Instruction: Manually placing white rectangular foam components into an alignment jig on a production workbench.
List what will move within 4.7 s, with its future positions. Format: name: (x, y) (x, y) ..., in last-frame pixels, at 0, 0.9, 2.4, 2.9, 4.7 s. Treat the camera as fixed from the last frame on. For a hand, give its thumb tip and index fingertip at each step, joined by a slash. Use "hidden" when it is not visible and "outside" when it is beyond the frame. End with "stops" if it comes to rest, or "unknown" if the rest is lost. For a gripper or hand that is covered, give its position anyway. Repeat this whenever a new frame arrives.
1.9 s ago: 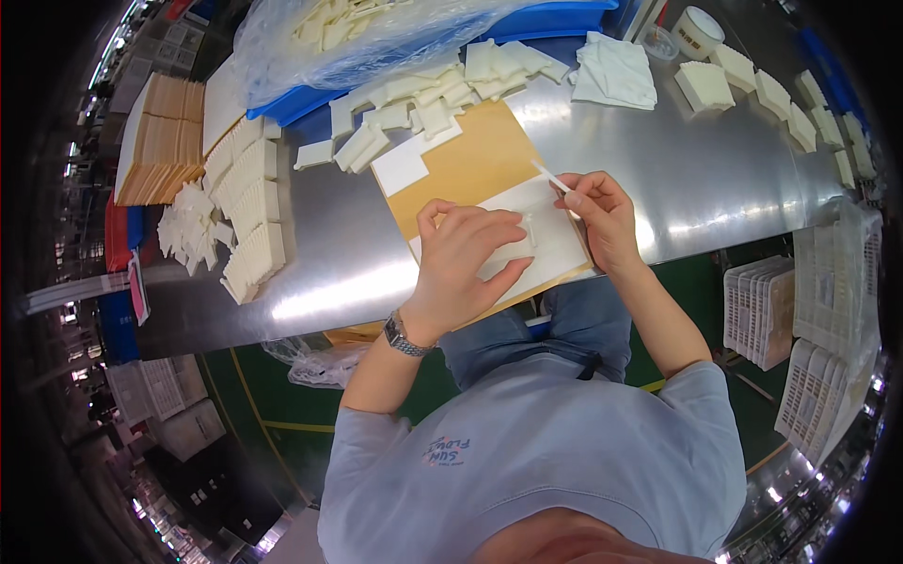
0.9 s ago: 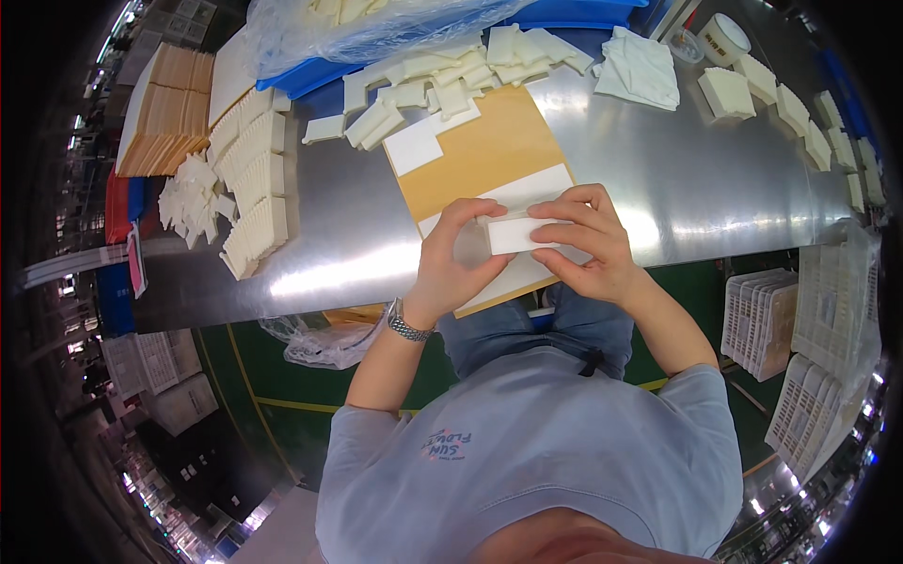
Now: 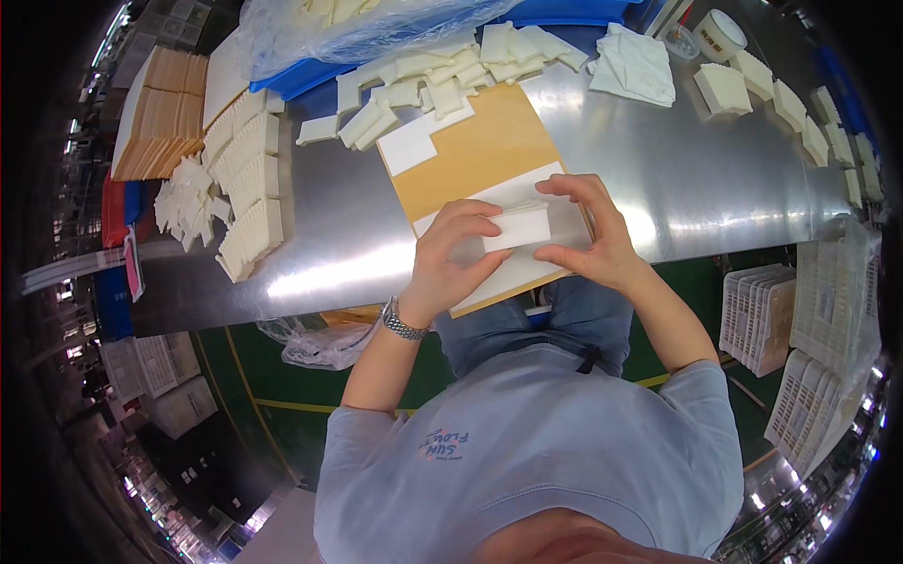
white rectangular foam pad: (411, 154) (388, 134) (592, 175) (542, 231) (517, 229)
cream foam piece: (375, 130) hidden (517, 225) (496, 234) hidden
left hand: (503, 255)/(494, 233) (501, 258)/(515, 244) (499, 214)/(478, 201) (502, 256)/(481, 209) (508, 259)/(514, 246)
right hand: (541, 248)/(548, 186) (391, 116)/(386, 118) (609, 188)/(604, 194) (564, 245)/(573, 206) (443, 136)/(420, 125)

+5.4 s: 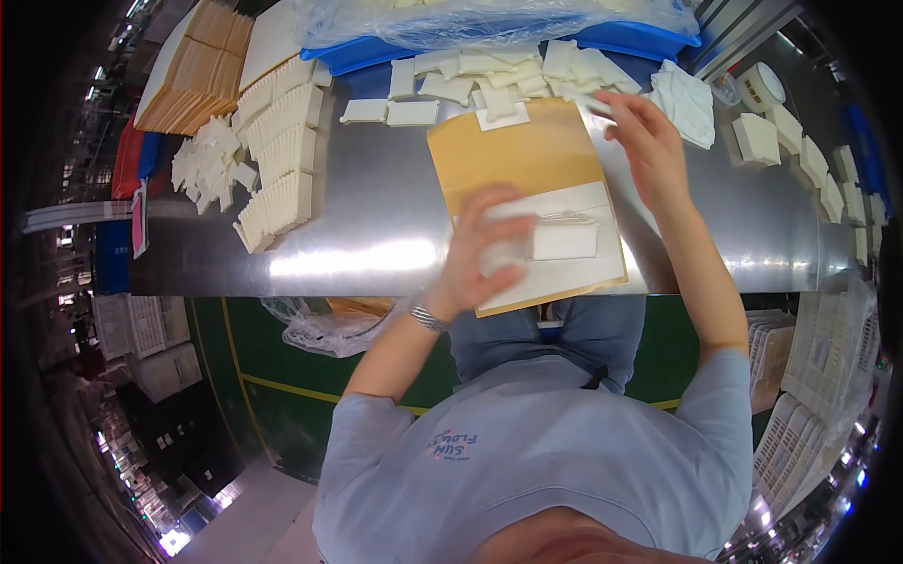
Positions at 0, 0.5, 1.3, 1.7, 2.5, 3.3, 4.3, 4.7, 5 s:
white rectangular foam pad: (593, 103) (648, 186) (657, 201) (615, 229) (568, 244) stops
white rectangular foam pad: (502, 118) (502, 118) (502, 118) (502, 118) (502, 118) (502, 118) (640, 152) (640, 188) (640, 188)
cream foam piece: (412, 113) (417, 137) (574, 240) (571, 247) hidden hidden hidden hidden hidden
cream foam piece: (365, 110) (365, 110) (365, 110) (365, 110) (365, 110) (365, 110) (365, 110) (377, 126) (403, 168)
left hand: (518, 248)/(526, 219) (407, 150)/(411, 123) (536, 263)/(550, 253) (537, 262)/(548, 234) (541, 260)/(542, 219) (539, 266)/(548, 251) (522, 248)/(519, 213) (362, 142)/(362, 120) (394, 183)/(388, 157)
right hand: (617, 103)/(602, 95) (666, 204)/(664, 191) (661, 215)/(649, 210) (624, 256)/(632, 229) (580, 262)/(590, 232) (586, 233)/(583, 209) (654, 160)/(641, 149) (668, 192)/(653, 188) (650, 201)/(644, 178)

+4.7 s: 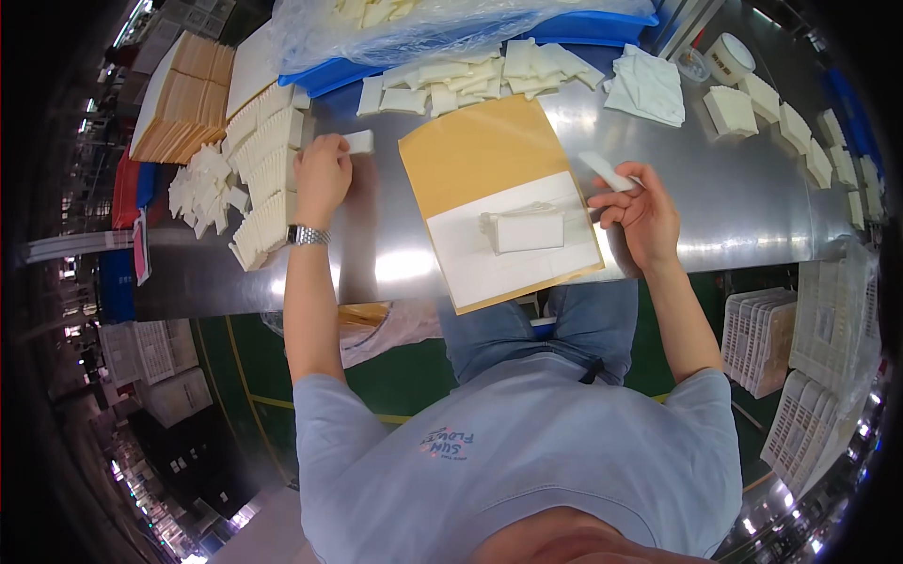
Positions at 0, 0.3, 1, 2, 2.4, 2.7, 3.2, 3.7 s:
white rectangular foam pad: (607, 172) (607, 173) (595, 190) (537, 238) (537, 234) (537, 232) (536, 235) hidden
cream foam piece: (354, 142) (382, 180) (536, 235) hidden hidden hidden hidden hidden
stack of foam pieces: (526, 223) (526, 223) (526, 223) (526, 223) (526, 223) (526, 223) (538, 224) (632, 204)
left hand: (342, 159)/(340, 138) (374, 195)/(368, 171) (521, 260)/(538, 239) (516, 256)/(505, 206) (519, 255)/(513, 218) (517, 255)/(514, 228) (515, 257)/(528, 239) (601, 239)/(625, 195)
right hand: (639, 174)/(623, 171) (620, 185)/(614, 163) (600, 215)/(604, 198) (549, 257)/(552, 223) (547, 254)/(550, 220) (550, 256)/(563, 204) (542, 240)/(540, 180) (647, 216)/(647, 189)

